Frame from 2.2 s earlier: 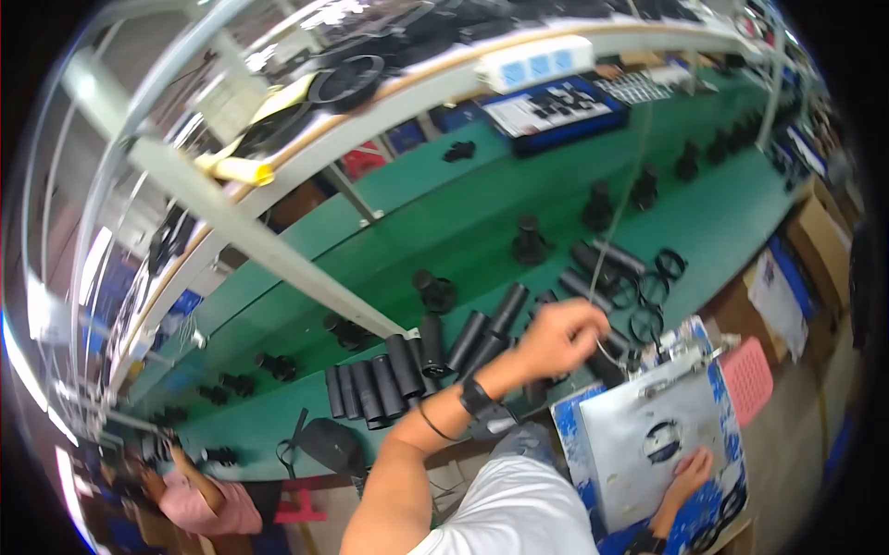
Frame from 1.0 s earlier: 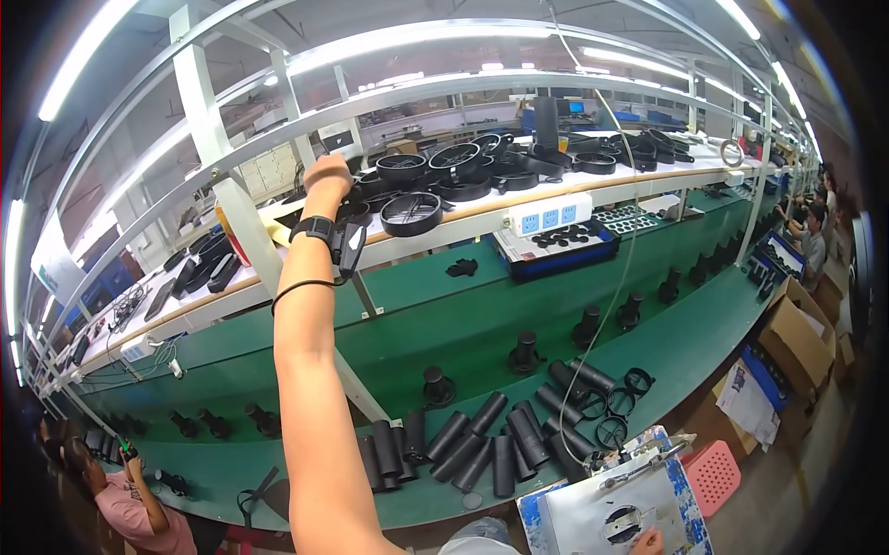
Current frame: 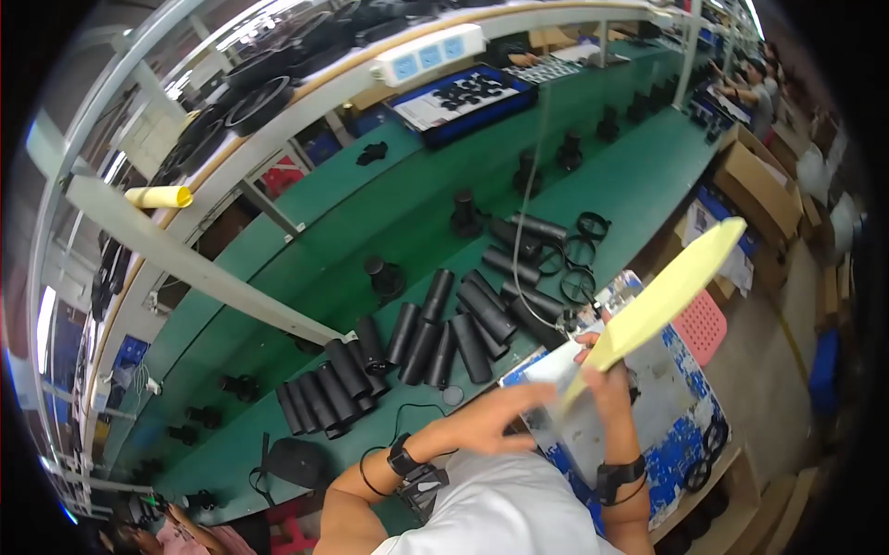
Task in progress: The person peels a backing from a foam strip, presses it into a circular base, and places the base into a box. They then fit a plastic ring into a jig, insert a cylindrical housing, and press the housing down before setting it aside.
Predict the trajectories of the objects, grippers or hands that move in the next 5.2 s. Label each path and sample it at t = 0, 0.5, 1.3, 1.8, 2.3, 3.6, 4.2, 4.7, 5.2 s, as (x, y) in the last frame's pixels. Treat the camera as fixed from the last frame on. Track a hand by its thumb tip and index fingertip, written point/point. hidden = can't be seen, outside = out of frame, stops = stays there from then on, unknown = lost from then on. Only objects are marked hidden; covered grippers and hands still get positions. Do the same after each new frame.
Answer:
black foam sheet with yellow backing: (658, 301) (545, 332) (587, 383) (591, 381) (606, 372) (618, 383) (615, 381) (603, 381) (619, 399)
left hand: (530, 437)/(552, 388) (535, 307)/(541, 291) (575, 398)/(600, 385) (585, 396)/(610, 383) (603, 399)/(620, 391) (598, 397)/(611, 390) (598, 376)/(604, 385) (595, 344)/(603, 370) (606, 391)/(610, 395)
right hand: (591, 368)/(599, 317) (550, 425)/(597, 364) (601, 369)/(615, 357) (608, 376)/(620, 357) (612, 393)/(627, 370) (607, 405)/(624, 393) (604, 405)/(618, 402) (618, 402)/(630, 400) (641, 385)/(652, 383)

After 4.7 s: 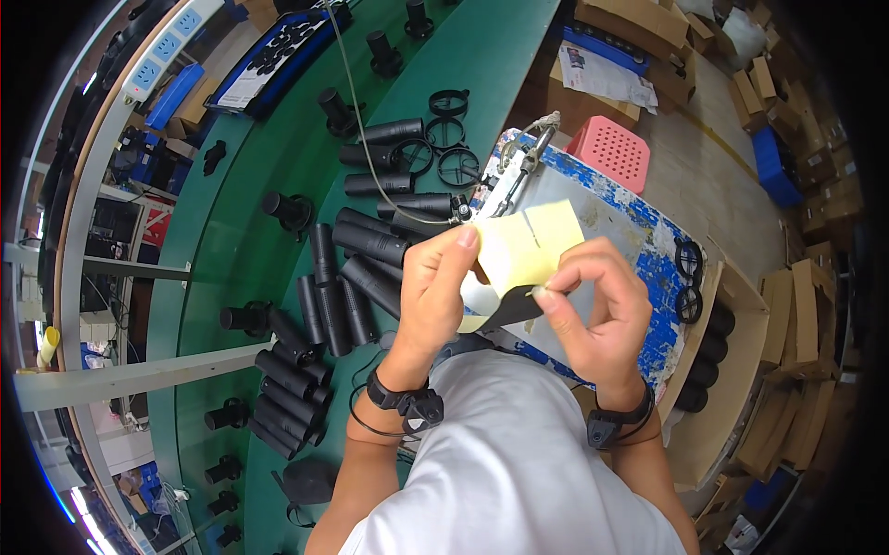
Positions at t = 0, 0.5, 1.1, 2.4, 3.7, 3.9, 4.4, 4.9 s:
black foam sheet with yellow backing: (514, 272) (546, 286) (540, 324) (528, 345) (519, 352) (506, 336) (111, 189) hidden
small black foam strip: hidden hidden hidden (555, 282) (547, 300) (587, 270) (612, 231) (573, 204)
left hand: (470, 235)/(504, 261) (521, 286)/(532, 286) (514, 289)/(520, 310) (527, 294)/(530, 295) (515, 289)/(511, 302) (489, 275)/(488, 301) (61, 172)/(71, 168) unknown
right hand: (540, 295)/(555, 287) (564, 261)/(578, 252) (565, 294)/(588, 284) (592, 278)/(590, 224) (572, 293)/(584, 278) (610, 276)/(628, 262) (636, 235)/(636, 225) (602, 215)/(603, 208)

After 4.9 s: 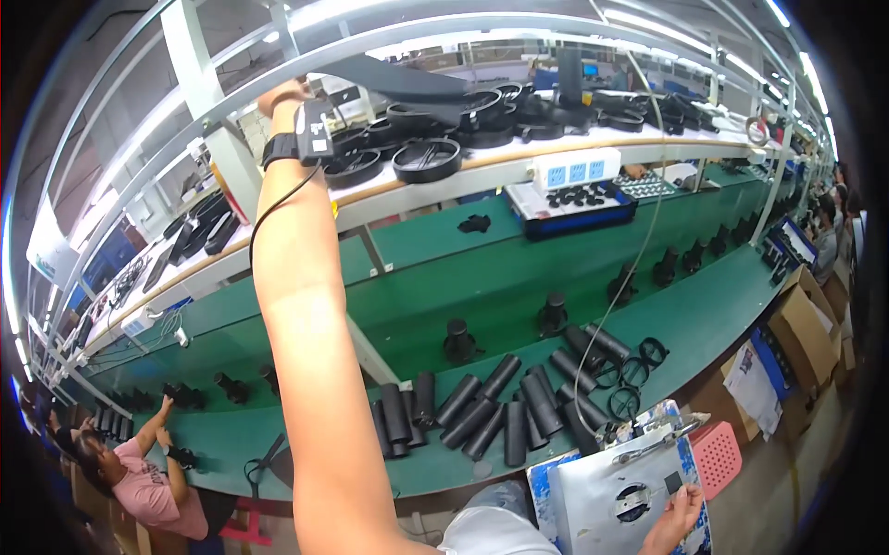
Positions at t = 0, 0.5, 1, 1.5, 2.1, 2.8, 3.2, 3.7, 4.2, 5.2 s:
black foam sheet with yellow backing: (378, 76) (289, 170) hidden hidden hidden hidden hidden hidden hidden hidden
small black foam strip: (674, 481) (680, 479) (648, 488) (625, 533) (637, 522) (637, 515) stops
left hand: (327, 75)/(316, 73) (317, 107)/(286, 113) (545, 283)/(562, 268) (619, 522)/(632, 516) (628, 509)/(640, 504) (637, 506)/(640, 504) (639, 505)/(642, 504) (640, 505)/(643, 503) (636, 507)/(640, 506) (639, 510)/(657, 500)
right hand: (683, 499)/(686, 495) (689, 489)/(690, 487) (653, 501)/(665, 499) (621, 546)/(628, 549) (633, 532)/(637, 535) (634, 523)/(641, 526) stops

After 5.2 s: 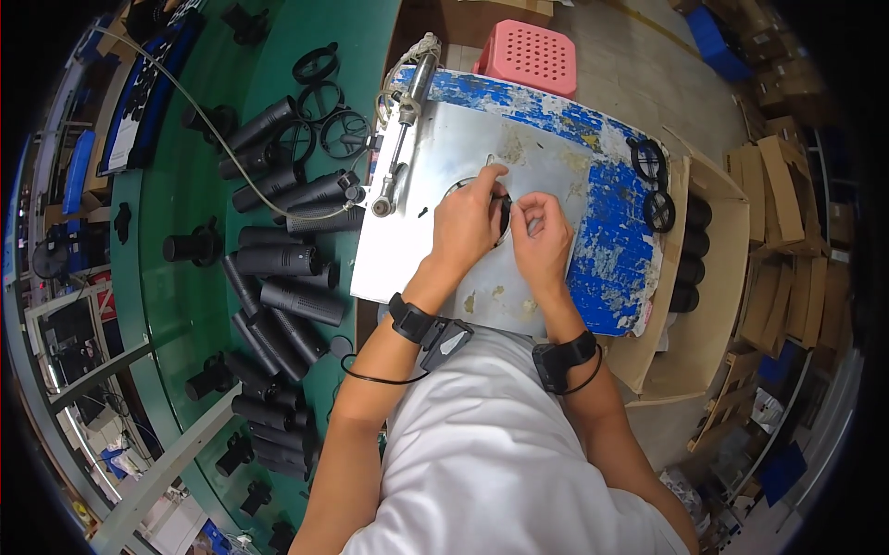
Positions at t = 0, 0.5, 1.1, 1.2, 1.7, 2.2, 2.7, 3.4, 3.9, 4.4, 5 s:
left hand: (496, 203)/(501, 173) (485, 203)/(503, 178) (501, 207)/(498, 191) (500, 207)/(499, 190) (507, 204)/(491, 192) (507, 200)/(494, 173) (473, 203)/(470, 167) (397, 252)/(398, 244) stops
right hand: (516, 210)/(525, 204) (515, 211)/(522, 204) (519, 198)/(525, 192) (519, 197)/(523, 188) (527, 222)/(531, 213) (525, 219)/(530, 208) (520, 214)/(524, 197) (505, 227)/(517, 222) (499, 208)/(508, 199) (505, 211)/(508, 199) (496, 191)/(499, 176)

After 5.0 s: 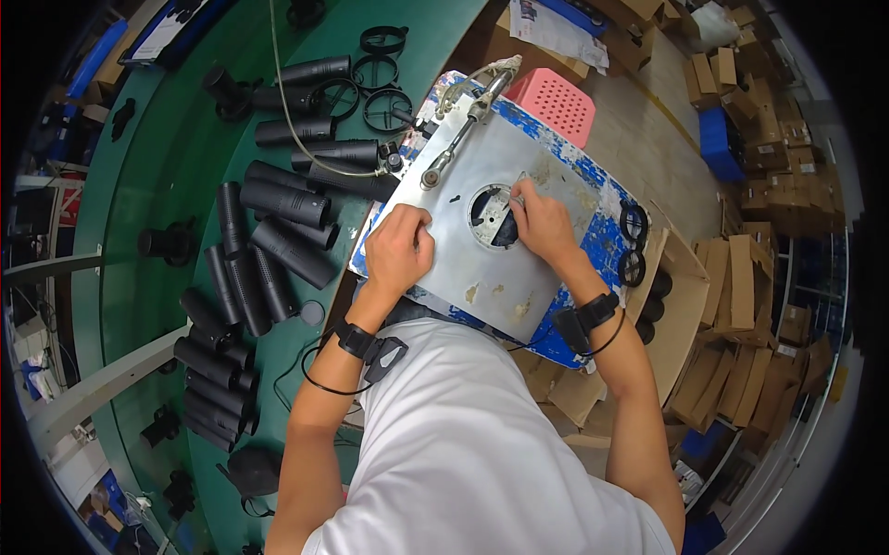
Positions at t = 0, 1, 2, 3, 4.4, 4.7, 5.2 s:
left hand: (419, 227)/(425, 222) (421, 230)/(425, 224) (476, 229)/(480, 219) (493, 233)/(470, 213) (376, 233)/(375, 245) (322, 264)/(325, 270) (385, 116)/(373, 118)
right hand: (513, 205)/(519, 194) (507, 195)/(504, 180) (510, 249)/(510, 237) (517, 204)/(529, 205) (559, 217)/(555, 205) (595, 264)/(597, 259) (559, 308)/(563, 302)

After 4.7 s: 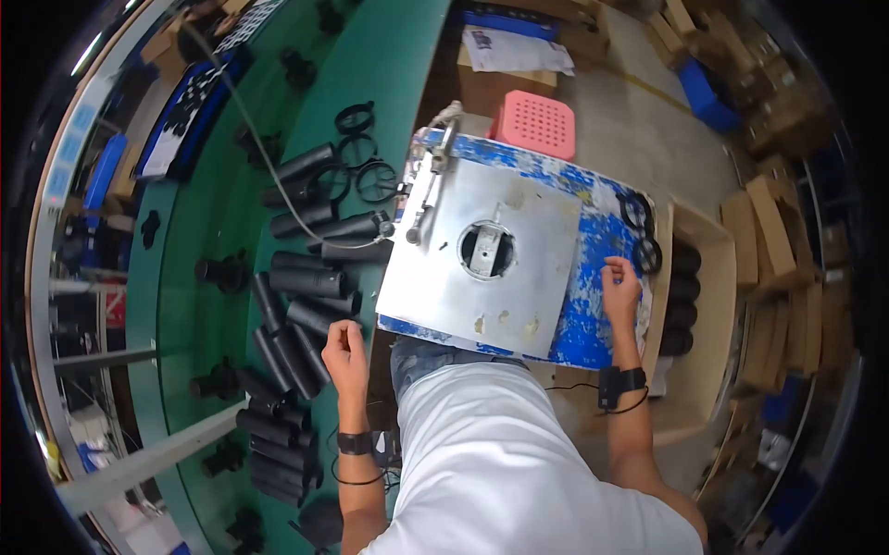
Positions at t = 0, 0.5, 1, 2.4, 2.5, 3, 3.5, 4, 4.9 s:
black plastic ring with cross spokes: (647, 255) (647, 255) (647, 255) (635, 264) (628, 266) (519, 278) (499, 294) (502, 286) (494, 250)
left hand: (353, 325)/(357, 329) (378, 187)/(370, 190) (382, 166)/(386, 176) (365, 212)/(370, 200) (371, 240)/(378, 231) (503, 262)/(500, 257) (492, 263)/(494, 272) (500, 277)/(497, 268) (487, 223)/(485, 215)
right hand: (607, 267)/(608, 262) (587, 318)/(591, 311) (598, 333)/(601, 326) (622, 283)/(630, 280) (619, 285)/(628, 282) (520, 324)/(521, 309) (502, 297)/(498, 270) (505, 286)/(505, 267) (496, 279)/(524, 230)

